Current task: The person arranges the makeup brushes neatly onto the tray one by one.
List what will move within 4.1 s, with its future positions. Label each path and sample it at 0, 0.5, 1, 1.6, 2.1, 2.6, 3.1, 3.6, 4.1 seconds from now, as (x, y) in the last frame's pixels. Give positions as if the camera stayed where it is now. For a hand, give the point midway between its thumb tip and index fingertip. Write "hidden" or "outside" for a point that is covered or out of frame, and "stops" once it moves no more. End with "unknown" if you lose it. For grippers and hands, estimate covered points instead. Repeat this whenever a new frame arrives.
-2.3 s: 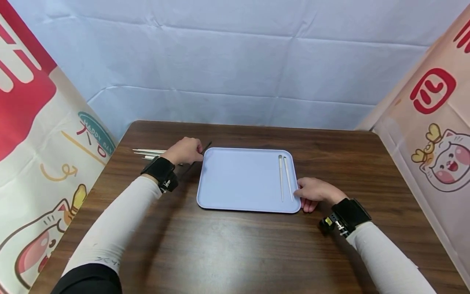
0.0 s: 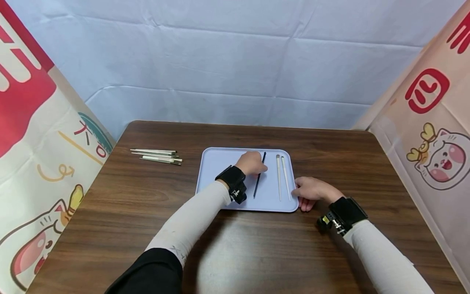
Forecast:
black makeup brush: (259, 175) (265, 175) (269, 176) stops
left hand: (267, 171) (272, 171) (277, 170) (278, 171) (278, 171) (278, 170) (271, 169) (259, 160) (231, 153)

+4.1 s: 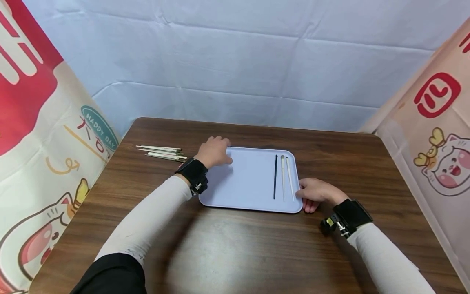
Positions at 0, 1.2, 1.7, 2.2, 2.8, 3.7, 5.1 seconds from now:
thin gray-green makeup brush: (169, 159) (169, 159) (169, 159) (169, 160) (168, 163) (167, 165) (184, 156)
left hand: (235, 153) (183, 155) (177, 162) (174, 162) (169, 164) (171, 165) (188, 157)

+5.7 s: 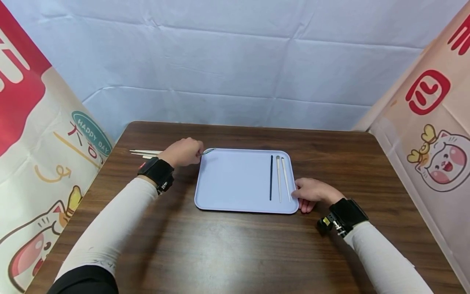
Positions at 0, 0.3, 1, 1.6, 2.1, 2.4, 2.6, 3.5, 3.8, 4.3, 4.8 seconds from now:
thin gray-green makeup brush: (198, 156) (210, 157) (232, 160) (242, 167) (250, 171) (254, 173) (257, 173) (262, 175) stops
left hand: (204, 157) (217, 158) (241, 160) (251, 165) (260, 166) (264, 166) (268, 166) (271, 169) stops

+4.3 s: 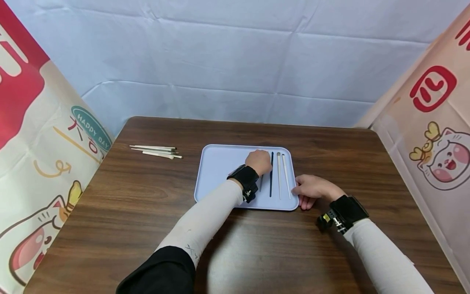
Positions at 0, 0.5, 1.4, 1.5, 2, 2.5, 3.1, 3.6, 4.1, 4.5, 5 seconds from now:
left hand: (272, 167) (273, 166) (261, 156) (258, 155) (236, 149) (210, 147) (186, 146) (175, 150) (170, 155) (169, 158) (167, 159)

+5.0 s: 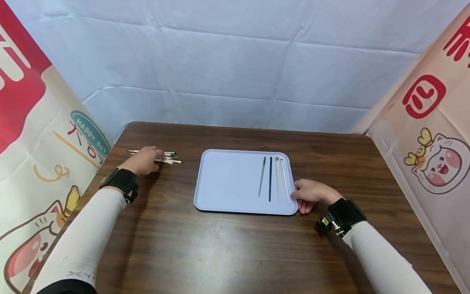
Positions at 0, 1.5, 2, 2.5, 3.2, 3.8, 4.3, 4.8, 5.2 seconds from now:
short white makeup brush: (158, 160) (166, 160) (173, 162) (184, 161) (204, 162) (218, 168) (230, 169) (241, 171) (247, 172)
left hand: (166, 163) (171, 161) (181, 160) (193, 160) (213, 160) (228, 164) (238, 166) (248, 168) (254, 170)

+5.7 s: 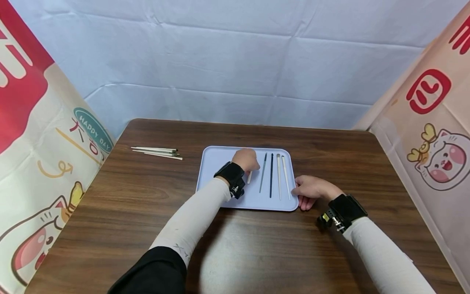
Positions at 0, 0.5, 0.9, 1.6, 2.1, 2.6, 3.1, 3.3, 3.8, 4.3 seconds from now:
left hand: (260, 168) (263, 168) (265, 167) (265, 168) (262, 164) (254, 163) (244, 158) (238, 156) (217, 152) (195, 151)

